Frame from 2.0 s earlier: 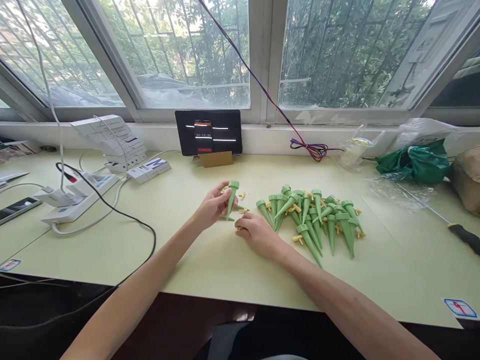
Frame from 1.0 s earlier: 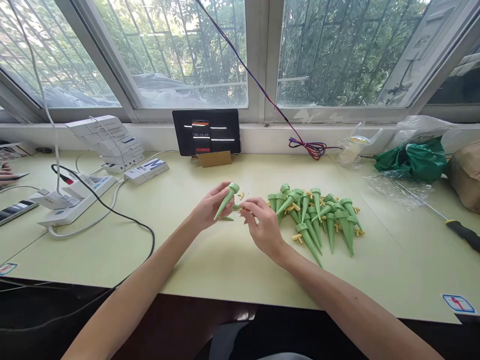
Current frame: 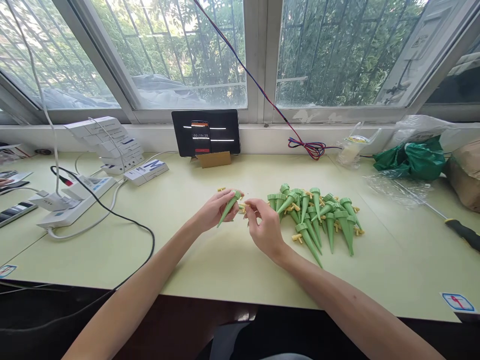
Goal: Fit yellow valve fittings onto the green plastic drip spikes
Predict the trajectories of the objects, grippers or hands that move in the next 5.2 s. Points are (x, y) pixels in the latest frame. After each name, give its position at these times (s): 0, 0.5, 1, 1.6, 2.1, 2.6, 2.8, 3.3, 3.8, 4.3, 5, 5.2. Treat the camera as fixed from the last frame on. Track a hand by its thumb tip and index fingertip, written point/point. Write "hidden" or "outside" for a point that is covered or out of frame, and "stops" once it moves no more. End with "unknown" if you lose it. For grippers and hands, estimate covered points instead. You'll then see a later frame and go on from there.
green plastic drip spike: (229, 207) (233, 211) (235, 210) (236, 213) stops
left hand: (236, 192)/(244, 197) (238, 195)/(247, 198) (239, 197)/(247, 197) (238, 200)/(247, 197) (239, 203)/(246, 197) stops
right hand: (249, 208)/(243, 206) (249, 207)/(244, 207) (248, 206)/(244, 208) (246, 205)/(246, 207) (245, 206)/(247, 209) (244, 208)/(247, 211) (244, 209)/(245, 212) (243, 210)/(243, 215) (244, 210)/(244, 215) (245, 209)/(245, 216) (244, 205)/(244, 210) (243, 206)/(245, 212)

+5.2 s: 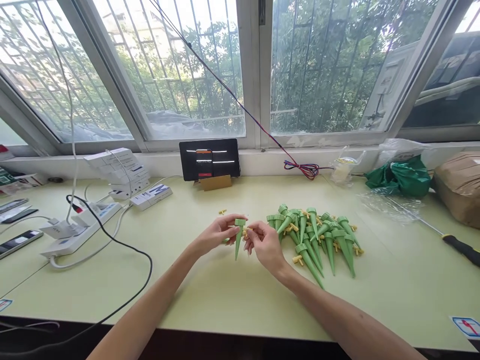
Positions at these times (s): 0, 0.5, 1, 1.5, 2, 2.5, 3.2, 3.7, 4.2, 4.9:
left hand: (241, 228)/(248, 220) (241, 228)/(249, 220) (242, 229)/(249, 220) (243, 229)/(251, 220) (243, 229)/(250, 221) (243, 229)/(251, 222) (243, 228)/(252, 224) (243, 228)/(252, 223) (243, 228)/(252, 223) (245, 228)/(252, 230)

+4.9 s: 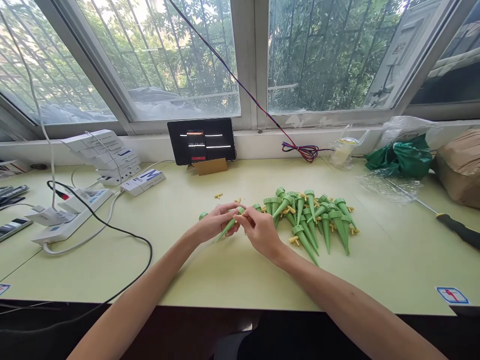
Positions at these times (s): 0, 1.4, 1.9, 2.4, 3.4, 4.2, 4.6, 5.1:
green plastic drip spike: (229, 225) (234, 241) stops
yellow valve fitting: (237, 217) hidden (243, 234) stops
left hand: (240, 211)/(247, 213) (241, 229)/(234, 232) (242, 218)/(237, 225) (235, 208)/(234, 213) (237, 214)/(237, 221) (241, 212)/(240, 216) (242, 213)/(241, 218) (241, 215)/(228, 224)
right hand: (238, 216)/(242, 226) (235, 224)/(244, 240) (245, 211)/(254, 227) (245, 209)/(254, 225) (244, 211)/(252, 225) (247, 210)/(240, 209) (246, 212)/(241, 215) (248, 211)/(243, 216)

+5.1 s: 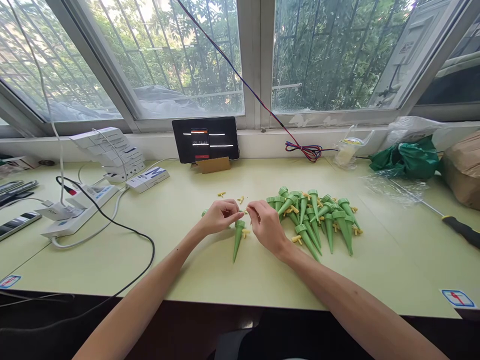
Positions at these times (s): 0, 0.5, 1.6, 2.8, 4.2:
green plastic drip spike: (238, 239) (235, 236) (236, 238) (236, 235) (240, 222)
yellow valve fitting: (245, 212) hidden (174, 242) stops
left hand: (244, 214)/(231, 222) (243, 219)/(243, 222) (244, 220)/(242, 225) (243, 217)/(244, 221) (241, 210)/(239, 210)

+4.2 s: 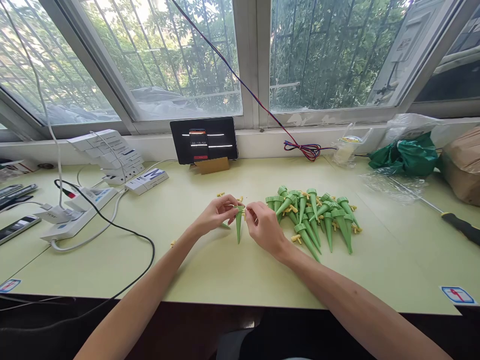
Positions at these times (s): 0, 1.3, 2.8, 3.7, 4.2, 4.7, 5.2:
green plastic drip spike: (239, 222) (233, 213) (234, 216) stops
left hand: (240, 210)/(239, 211) (232, 200)/(234, 201) (233, 203)/(236, 202) stops

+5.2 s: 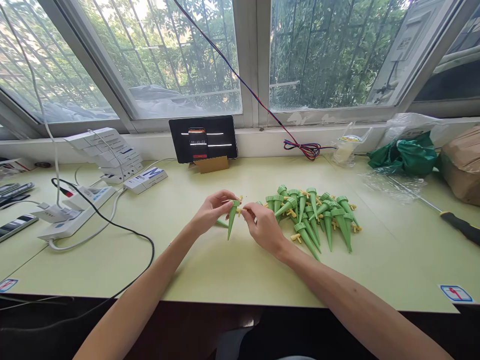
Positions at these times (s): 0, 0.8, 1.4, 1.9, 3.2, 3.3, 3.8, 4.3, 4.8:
right hand: (243, 211)/(240, 214) (242, 211)/(241, 217) (242, 213)/(242, 217) (243, 209)/(248, 223) (242, 211)/(243, 219) (241, 212)/(241, 214) (242, 212)/(241, 216) (242, 211)/(244, 221) (241, 212)/(244, 223)

